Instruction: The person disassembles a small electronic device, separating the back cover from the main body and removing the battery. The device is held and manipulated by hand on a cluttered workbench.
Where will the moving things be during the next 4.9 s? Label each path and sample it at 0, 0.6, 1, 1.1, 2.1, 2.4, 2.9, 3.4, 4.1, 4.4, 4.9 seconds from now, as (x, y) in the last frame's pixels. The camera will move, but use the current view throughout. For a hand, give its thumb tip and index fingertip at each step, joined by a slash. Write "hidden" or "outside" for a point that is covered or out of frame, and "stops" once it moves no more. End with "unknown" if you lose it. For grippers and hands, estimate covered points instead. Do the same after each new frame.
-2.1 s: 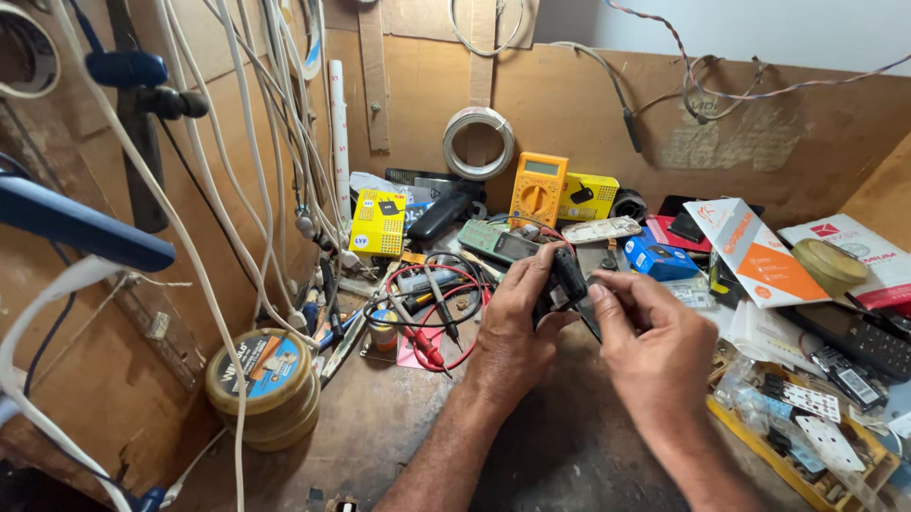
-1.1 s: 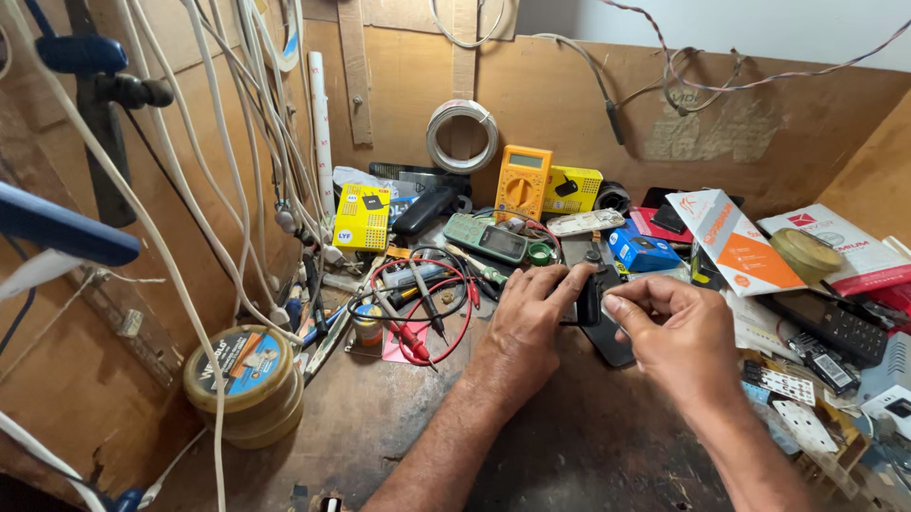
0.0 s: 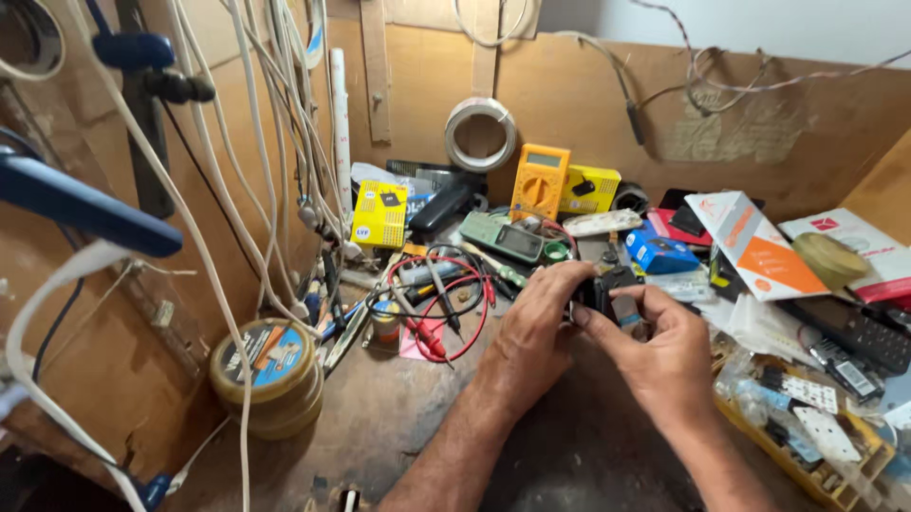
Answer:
black phone body with teal circuit board: (592, 296) (569, 303) (535, 302) (535, 302) (530, 301) (529, 301) (530, 300) (530, 297) (536, 299) stops
metal tweezers used for prying: hidden (618, 355) (600, 333) (600, 340) (581, 327) (579, 327) (582, 328) (584, 334) (603, 370) (597, 364) (602, 359)
left hand: (564, 332)/(589, 269) (550, 276)/(559, 281) (523, 275)/(531, 273) (522, 276)/(528, 271) (525, 281)/(517, 266) (525, 279)/(519, 267) (527, 281)/(497, 254) (541, 282)/(508, 247) (546, 286)/(512, 247) (546, 285)/(510, 241) (569, 317)/(507, 244)
right hand: (586, 315)/(597, 307) (579, 340)/(603, 323) (611, 324)/(596, 308) (602, 325)/(591, 304) (581, 334)/(579, 320) (579, 333)/(578, 320) (578, 333)/(579, 318) (582, 337)/(583, 325) (586, 333)/(579, 329) (584, 335)/(580, 326) (588, 327)/(582, 326)

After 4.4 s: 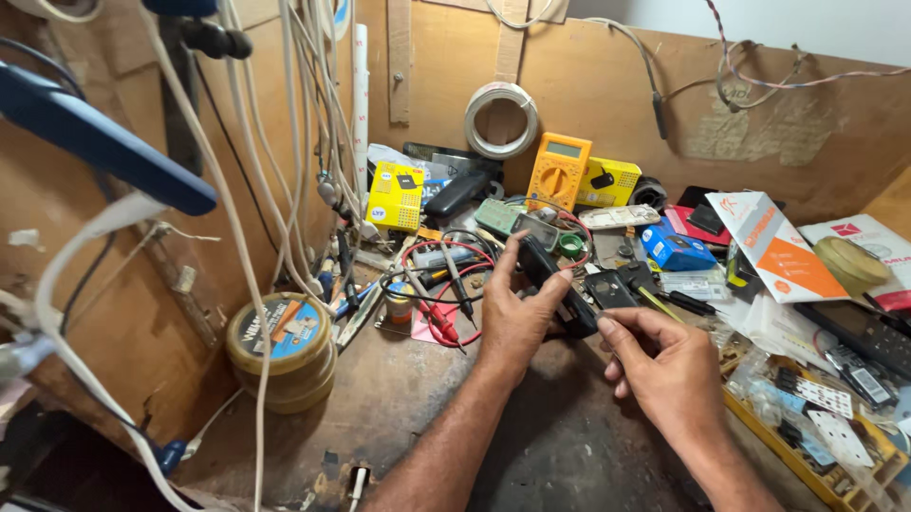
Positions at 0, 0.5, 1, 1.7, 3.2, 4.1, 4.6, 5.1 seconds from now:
metal tweezers used for prying: (615, 356) (621, 351) (597, 306) (578, 270) (572, 261) (567, 260) (586, 279) (605, 299)
left hand: (569, 273)/(532, 227) (590, 307)/(529, 231) (583, 308)/(531, 228) (590, 302)/(543, 234) (591, 304)/(542, 231) (588, 309)/(540, 233) (597, 298)/(546, 232) (579, 302)/(529, 237)
right hand: (604, 326)/(600, 317) (608, 318)/(601, 317) (602, 296)/(596, 283) (582, 268)/(583, 251) (575, 260)/(575, 247) (568, 256)/(571, 245) (571, 250)/(566, 244) (597, 247)/(599, 241)

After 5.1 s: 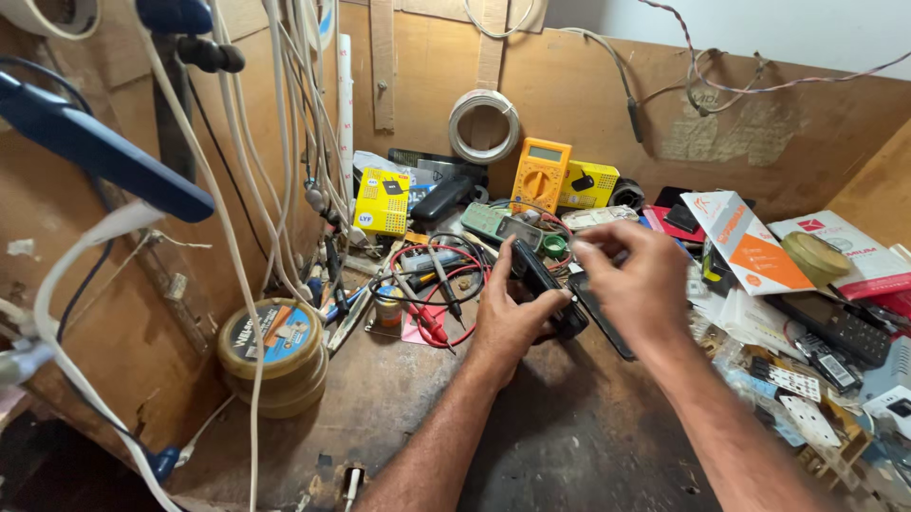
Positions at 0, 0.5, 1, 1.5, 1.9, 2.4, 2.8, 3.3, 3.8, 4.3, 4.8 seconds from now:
black phone body with teal circuit board: (547, 289) (543, 284) (543, 277) (569, 282) (589, 293) (593, 294) (610, 287) (613, 276) (610, 270) (563, 289) (556, 288)
black phone inner housing frame: hidden hidden (532, 282) (546, 282) (549, 282) (514, 285) (512, 264) (507, 248) (494, 235) (478, 244) (478, 244)
metal tweezers used for prying: (589, 296) (608, 315) (602, 327) (621, 323) hidden hidden hidden (650, 386) (649, 381) (633, 378) (633, 345)
left hand: (565, 299)/(515, 238) (561, 293)/(523, 237) (555, 293)/(516, 237) (567, 293)/(523, 238) (566, 291)/(531, 248) (502, 263)/(519, 255) (520, 281)/(491, 237) (519, 280)/(491, 227) (509, 274)/(502, 225) (546, 289)/(547, 271) (555, 295)/(543, 265)
right hand: (581, 246)/(582, 241) (573, 309)/(568, 299) (562, 318)/(566, 288) (591, 306)/(588, 289) (602, 305)/(611, 321) (633, 296)/(624, 317) (653, 294)/(655, 313) (652, 298)/(655, 311) (647, 300)/(650, 307) (614, 308)/(608, 320) (668, 292)/(627, 299)

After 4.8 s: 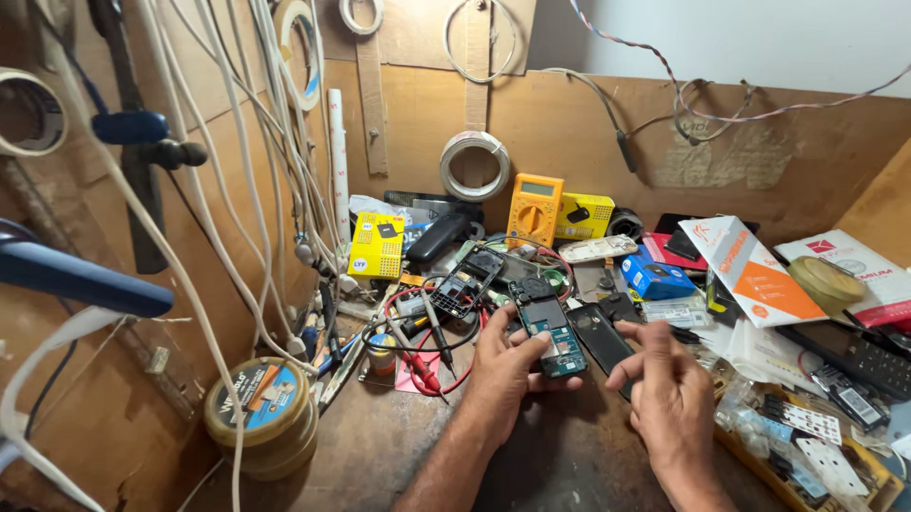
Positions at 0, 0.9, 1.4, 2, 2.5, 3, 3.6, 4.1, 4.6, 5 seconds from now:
metal tweezers used for prying: (628, 384) (612, 366) (612, 367) (611, 367) (612, 365) (612, 365) (608, 366) (611, 367) (602, 362) (599, 359)
left hand: (545, 334)/(534, 302) (534, 342)/(530, 307) (540, 347)/(543, 307) (543, 347)/(539, 306) (545, 341)/(541, 299) (545, 340)/(548, 301) (541, 338)/(546, 311) (543, 343)/(533, 306) (546, 344)/(544, 310) (562, 357)/(542, 311)
right hand: (658, 328)/(620, 334) (596, 355)/(599, 336) (597, 357)/(600, 343) (593, 357)/(597, 346) (595, 356)/(597, 343) (594, 354)/(598, 341) (589, 357)/(592, 346) (592, 350)/(596, 341) (586, 357)/(582, 346) (587, 358)/(584, 348)

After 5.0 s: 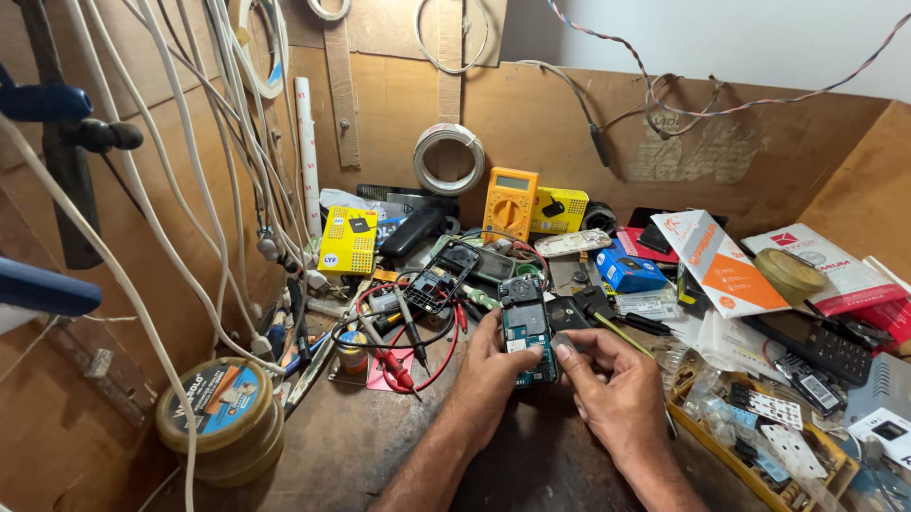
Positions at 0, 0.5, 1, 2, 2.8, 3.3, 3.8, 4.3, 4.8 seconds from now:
left hand: (536, 353)/(517, 306) (552, 365)/(518, 299) (566, 373)/(526, 301) (546, 353)/(513, 307) (525, 351)/(500, 292) (519, 350)/(487, 288) (525, 355)/(495, 284) (521, 351)/(494, 287) (515, 340)/(477, 282)

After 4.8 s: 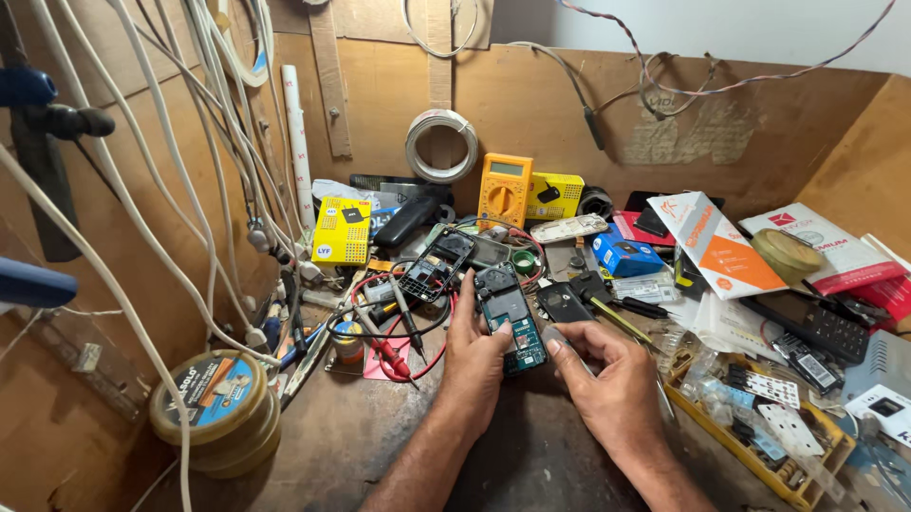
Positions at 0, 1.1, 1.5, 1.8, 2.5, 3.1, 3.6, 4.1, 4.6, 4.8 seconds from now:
metal tweezers used for prying: (568, 351) (556, 353) (554, 353) (558, 356) (561, 337) (560, 338) (562, 338) (577, 378) (574, 373) (572, 354)
left hand: (510, 328)/(471, 271) (548, 341)/(495, 265) (541, 339)/(492, 274) (546, 350)/(497, 276) (533, 346)/(485, 270) (544, 351)/(486, 269) (546, 352)/(487, 268) (558, 368)/(491, 273) (551, 369)/(498, 272) (547, 365)/(493, 274)

